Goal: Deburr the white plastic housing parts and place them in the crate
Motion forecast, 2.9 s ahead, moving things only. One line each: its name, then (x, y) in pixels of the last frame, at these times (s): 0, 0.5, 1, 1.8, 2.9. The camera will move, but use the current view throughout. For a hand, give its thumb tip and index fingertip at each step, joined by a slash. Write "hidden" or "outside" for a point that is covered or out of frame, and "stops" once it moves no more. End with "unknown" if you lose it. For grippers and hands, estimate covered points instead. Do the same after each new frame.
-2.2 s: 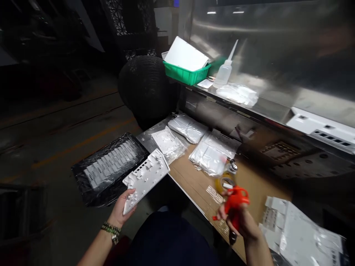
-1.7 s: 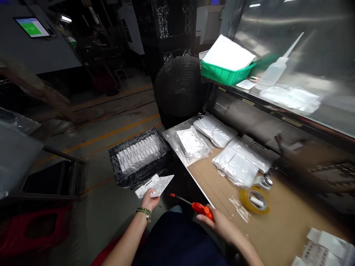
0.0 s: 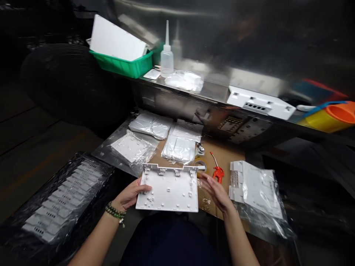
white plastic housing: (168, 189) (207, 184) (229, 186) (229, 184) (190, 166)
left hand: (152, 189)/(155, 176) (176, 156)/(176, 156) (179, 154)/(180, 154) unknown
right hand: (207, 179)/(205, 178) (230, 216)/(227, 197) (259, 235)/(266, 214) (243, 212)/(244, 201) (193, 176)/(196, 172)

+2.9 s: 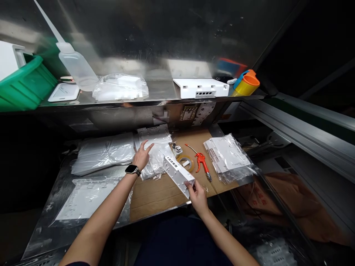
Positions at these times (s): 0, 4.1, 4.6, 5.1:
white plastic housing: (179, 174) hidden hidden (89, 201)
white plastic housing: hidden outside outside (208, 187)
right hand: (187, 183)/(186, 176) outside outside (243, 174)/(239, 168)

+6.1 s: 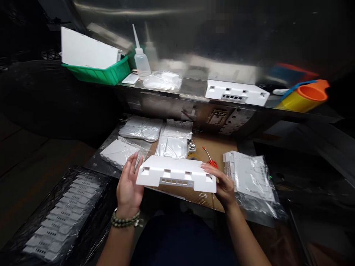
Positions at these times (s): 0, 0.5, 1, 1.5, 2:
white plastic housing: (176, 174) (156, 168) (153, 161) (148, 163) (148, 153)
small white pad: hidden (194, 163) (197, 155) (189, 143) (191, 145)
left hand: (132, 163)/(140, 159) (135, 167)/(139, 161) (128, 162)/(132, 156) (126, 161)/(130, 154) (125, 153)/(128, 145)
right hand: (209, 179)/(205, 172) (197, 163)/(195, 162) (197, 156)/(197, 154) (193, 145)/(193, 146) (193, 143)/(193, 143)

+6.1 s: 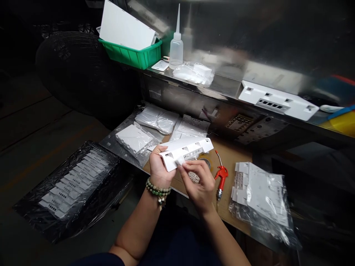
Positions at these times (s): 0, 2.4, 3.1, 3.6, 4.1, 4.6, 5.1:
white plastic housing: (186, 151) (186, 152) (177, 147) (171, 156) (175, 157) (178, 157) (191, 163)
small white pad: (180, 162) (178, 162) (239, 190) (230, 159) (226, 155) (243, 158) (239, 161)
left hand: (169, 146)/(173, 138) (167, 145)/(173, 140) (120, 141)/(148, 132) (121, 148)/(148, 138) (122, 147)/(149, 140) (157, 156)/(155, 150) (167, 165)/(165, 160)
right hand: (181, 170)/(181, 169) (179, 171)/(177, 165) (234, 188)/(235, 184) (234, 159)/(227, 154) (221, 156)/(219, 153) (240, 158)/(234, 154) (244, 158)/(231, 156)

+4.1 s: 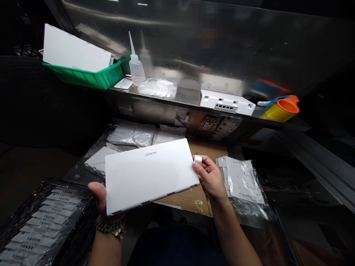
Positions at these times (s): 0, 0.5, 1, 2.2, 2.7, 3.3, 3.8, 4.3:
white plastic housing: (151, 175) (154, 174) (167, 177) (161, 164) (158, 167) (161, 165) (145, 169) (142, 169)
small white pad: (198, 160) (212, 159) (210, 162) hidden (155, 198) (157, 200) (192, 171) (190, 172)
left hand: (87, 181)/(123, 163) (131, 180)/(130, 173) (141, 188)/(140, 182) (144, 159)/(152, 152) (145, 159)/(143, 148) (139, 159)/(145, 150) (107, 173)/(122, 156) (99, 175)/(118, 156)
right hand: (193, 162)/(193, 158) (209, 160)/(205, 156) (212, 159)/(203, 159) (178, 185)/(174, 169) (158, 202)/(152, 200) (165, 198)/(161, 196) (196, 172)/(193, 169) (193, 171)/(191, 169)

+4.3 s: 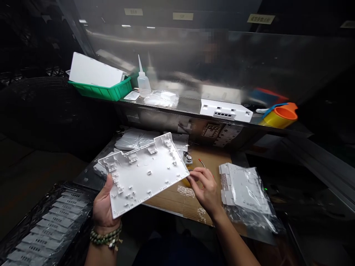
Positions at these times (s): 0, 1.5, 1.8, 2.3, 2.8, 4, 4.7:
white plastic housing: (145, 172) (158, 190) (159, 187) (157, 193) (116, 207) (97, 255) (89, 221)
red air blow gun: (202, 165) (202, 165) (202, 165) (202, 165) (213, 184) outside (206, 180)
small white pad: (190, 176) (162, 172) (165, 170) (188, 175) (191, 177) stops
left hand: (108, 175)/(124, 159) (158, 183)/(156, 168) (160, 182)/(158, 168) (143, 186)/(139, 176) (107, 218)/(113, 208) (98, 255)/(102, 251) (93, 240)/(92, 227)
right hand: (192, 175)/(190, 173) (167, 173)/(165, 170) (169, 171)/(167, 168) (192, 174)/(191, 172) (213, 185)/(212, 183) (162, 247)/(172, 245) (207, 173)/(201, 181)

